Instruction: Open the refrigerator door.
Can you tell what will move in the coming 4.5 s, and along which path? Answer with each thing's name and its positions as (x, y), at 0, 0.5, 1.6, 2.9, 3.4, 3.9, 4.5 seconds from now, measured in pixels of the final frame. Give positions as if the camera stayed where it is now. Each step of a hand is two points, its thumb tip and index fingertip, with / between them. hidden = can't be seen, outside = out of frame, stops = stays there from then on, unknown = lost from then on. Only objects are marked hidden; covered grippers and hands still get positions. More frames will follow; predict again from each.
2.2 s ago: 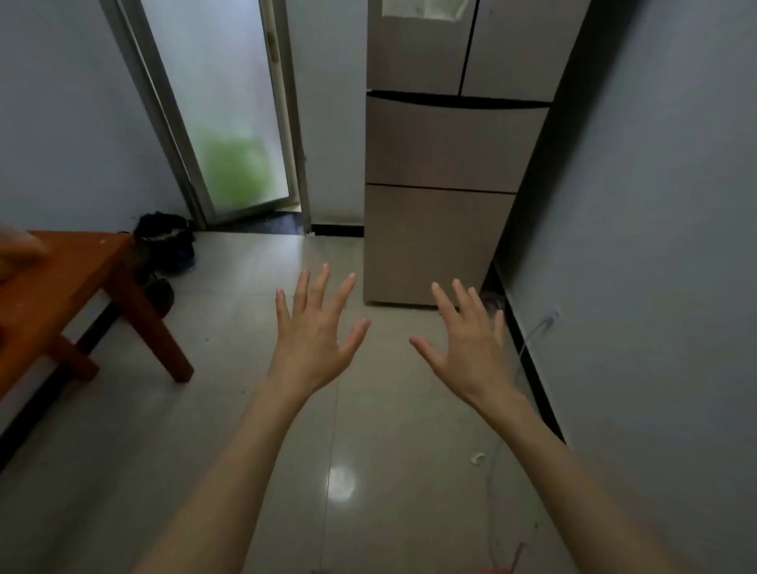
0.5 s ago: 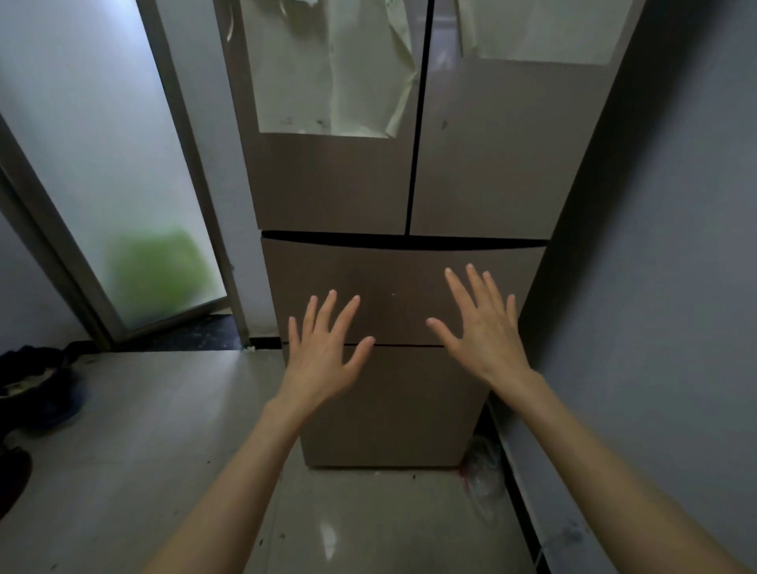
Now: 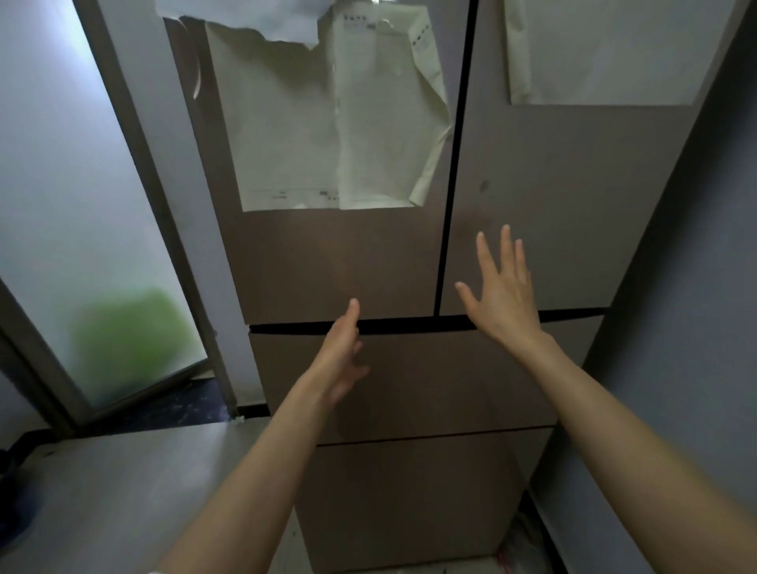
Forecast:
brown refrigerator door with torn papers: (329, 118) (326, 138) (322, 138) (326, 142) (318, 133) (297, 120) (166, 103)
left hand: (358, 301)/(349, 313) (344, 279)/(370, 304) (349, 291)/(367, 315) (364, 315)/(395, 336) (347, 349)/(315, 341) (318, 377)/(308, 303) (96, 395)/(69, 320)
right hand: (460, 282)/(484, 231) (456, 278)/(477, 217) (469, 267)/(477, 217) (458, 245)/(465, 219) (404, 287)/(438, 248) (374, 333)/(369, 302) (207, 341)/(221, 301)

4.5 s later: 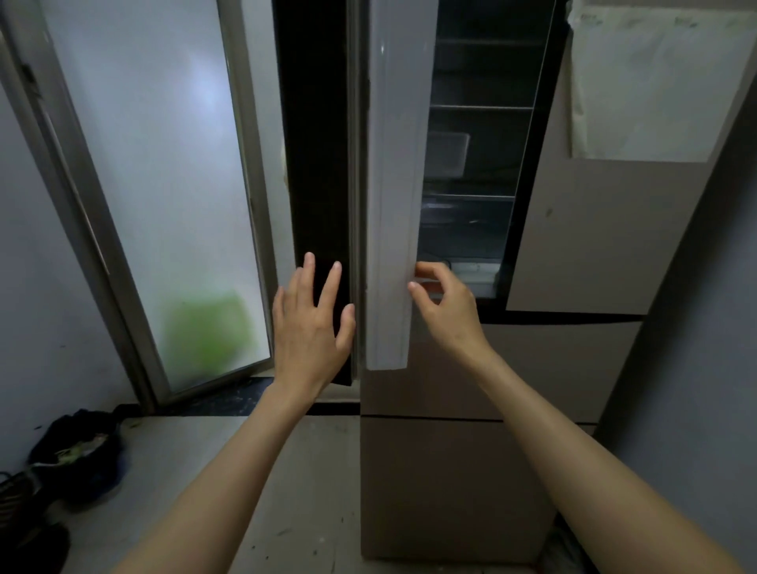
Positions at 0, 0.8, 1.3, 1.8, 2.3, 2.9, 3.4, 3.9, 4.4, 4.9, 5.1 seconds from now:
brown refrigerator door with torn papers: (361, 154) (315, 141) stops
brown refrigerator door with one paper sheet: (627, 154) (627, 154) (627, 154) (627, 154) (629, 140) (641, 146) (725, 140) outside outside outside outside
left hand: (349, 305)/(332, 266) (276, 297)/(238, 255) (387, 285)/(385, 238) (515, 266)/(503, 233) (536, 226)/(519, 215) (556, 240)/(567, 229) (628, 265)/(657, 219) (749, 292)/outside outside outside outside
right hand: (409, 280)/(410, 262) (309, 301)/(287, 252) (435, 272)/(449, 227) (551, 251)/(567, 215) (543, 248)/(557, 210) (585, 254)/(619, 226) (688, 285)/(725, 258) outside outside outside outside

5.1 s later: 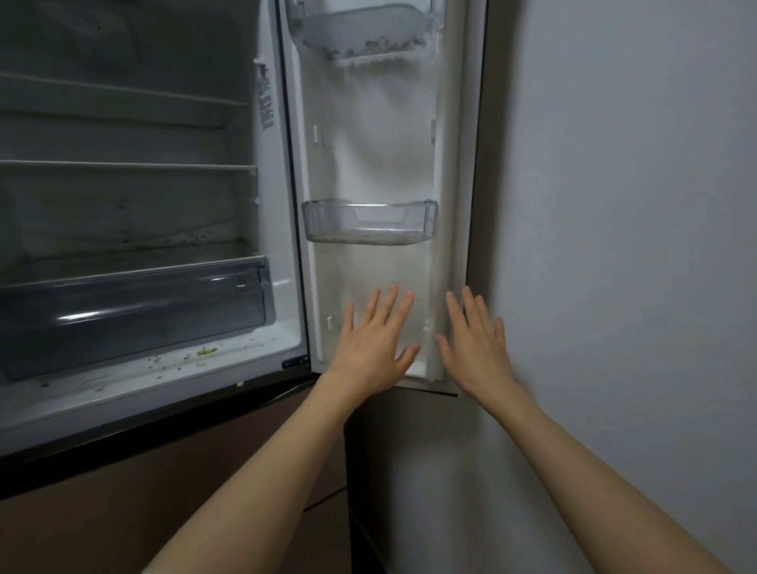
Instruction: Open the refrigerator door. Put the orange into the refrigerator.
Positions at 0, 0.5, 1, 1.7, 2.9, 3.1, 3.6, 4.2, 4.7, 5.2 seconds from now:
left hand: (417, 340)/(409, 284) (109, 517)/(80, 445) unknown
right hand: (439, 331)/(452, 287) (176, 507)/(192, 421) unknown

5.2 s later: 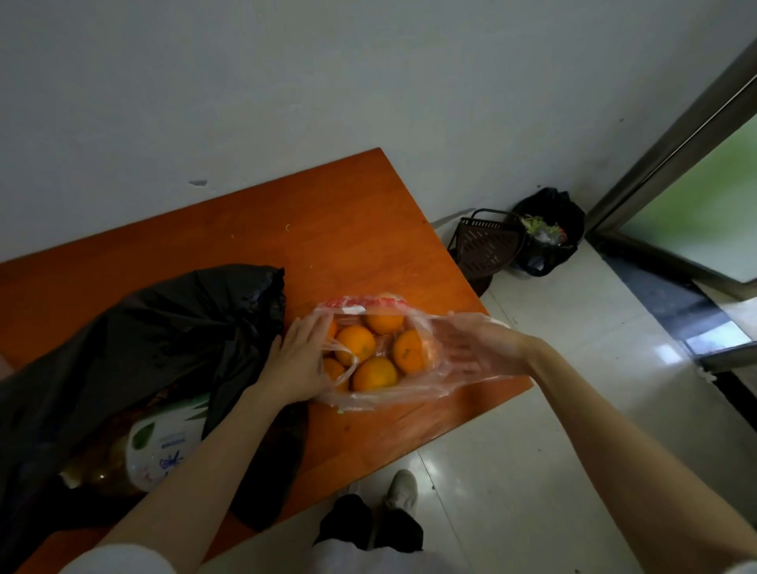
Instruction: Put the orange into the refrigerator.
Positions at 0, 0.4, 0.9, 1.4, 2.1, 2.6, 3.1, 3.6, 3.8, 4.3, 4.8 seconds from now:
orange: (334, 375) (334, 375) (334, 375) (334, 375) (336, 376) (341, 381) (375, 309) (721, 564) outside hidden hidden
orange: (375, 376) (375, 376) (375, 376) (375, 376) (370, 373) (375, 384) (446, 341) outside outside hidden hidden
left hand: (337, 375)/(329, 308) (387, 374)/(394, 350) (337, 385)/(320, 297) (298, 304)/(312, 294) (347, 368)/(334, 348) (327, 385)/(336, 358) (390, 338)/(377, 278) outside outside unknown
right hand: (444, 317)/(429, 324) (421, 338)/(411, 315) (411, 374)/(413, 300) (451, 342)/(455, 319) (356, 377)/(376, 350) (361, 402)/(378, 353) (428, 341)/(463, 306) outside unknown

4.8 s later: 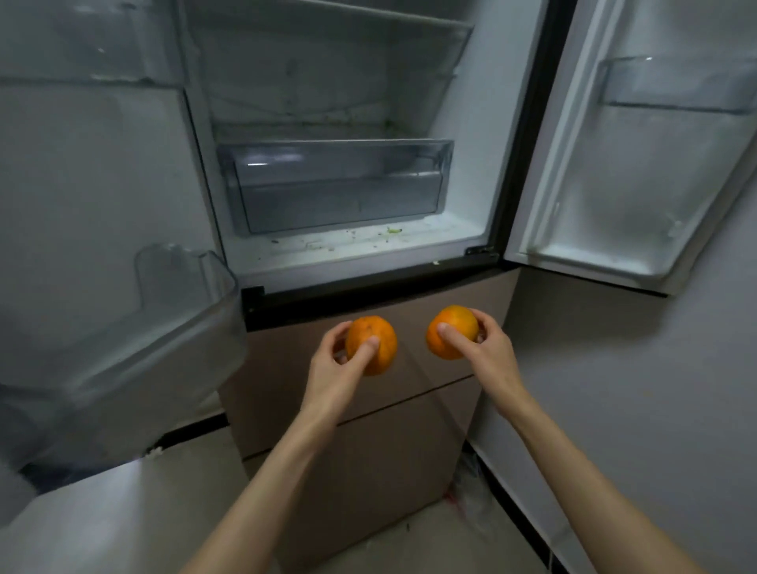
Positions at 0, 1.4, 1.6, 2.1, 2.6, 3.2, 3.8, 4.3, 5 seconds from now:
clear refrigerator drawer: (341, 185) (360, 179) (364, 182) (364, 191) stops
orange: (370, 344) (315, 149) (319, 154) (322, 102) (300, 127) (270, 218) stops
orange: (453, 331) (420, 144) (427, 146) (413, 152) (344, 138) (320, 216) stops
left hand: (376, 338)/(356, 315) (307, 130)/(312, 137) (312, 130)/(316, 139) (340, 81)/(315, 81) (322, 106)/(293, 106) (303, 128)/(303, 149) (333, 163)/(306, 122) (341, 433)/(303, 380) unknown
right hand: (441, 324)/(463, 303) (431, 126)/(422, 133) (438, 126)/(429, 130) (408, 123)/(410, 147) (333, 127)/(346, 119) (334, 136)/(345, 158) (356, 170)/(352, 124) (341, 420)/(322, 354) unknown

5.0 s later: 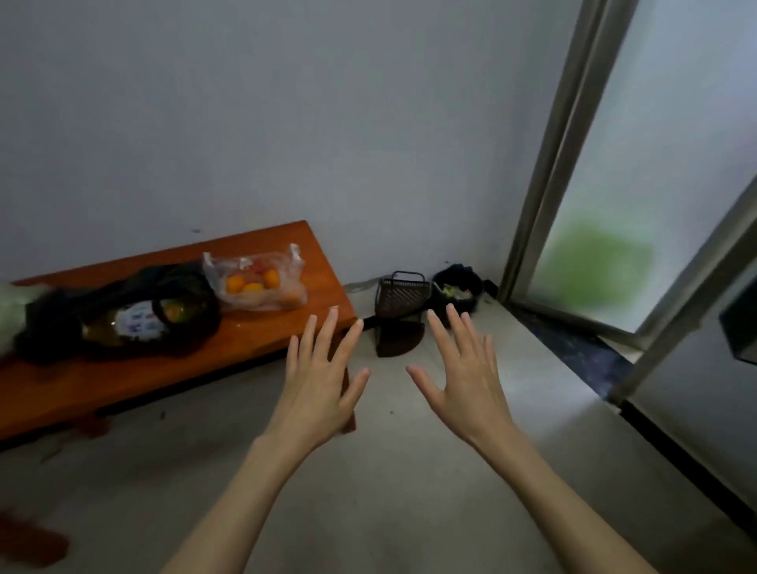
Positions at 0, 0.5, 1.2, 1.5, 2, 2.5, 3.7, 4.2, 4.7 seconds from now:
orange: (253, 290) (253, 290) (254, 294) (255, 296) (254, 290) (256, 217) outside hidden hidden
orange: (272, 279) (272, 279) (271, 282) (279, 289) (272, 285) (276, 223) hidden hidden hidden
left hand: (369, 363)/(356, 311) (266, 291)/(255, 262) (249, 272)/(256, 263) (254, 295)/(259, 278) (254, 290)/(259, 271) (261, 224)/(253, 199) outside unknown
right hand: (410, 363)/(430, 309) (297, 270)/(307, 236) (275, 281)/(272, 281) (274, 292)/(287, 277) (265, 292)/(280, 269) (260, 231)/(285, 210) unknown

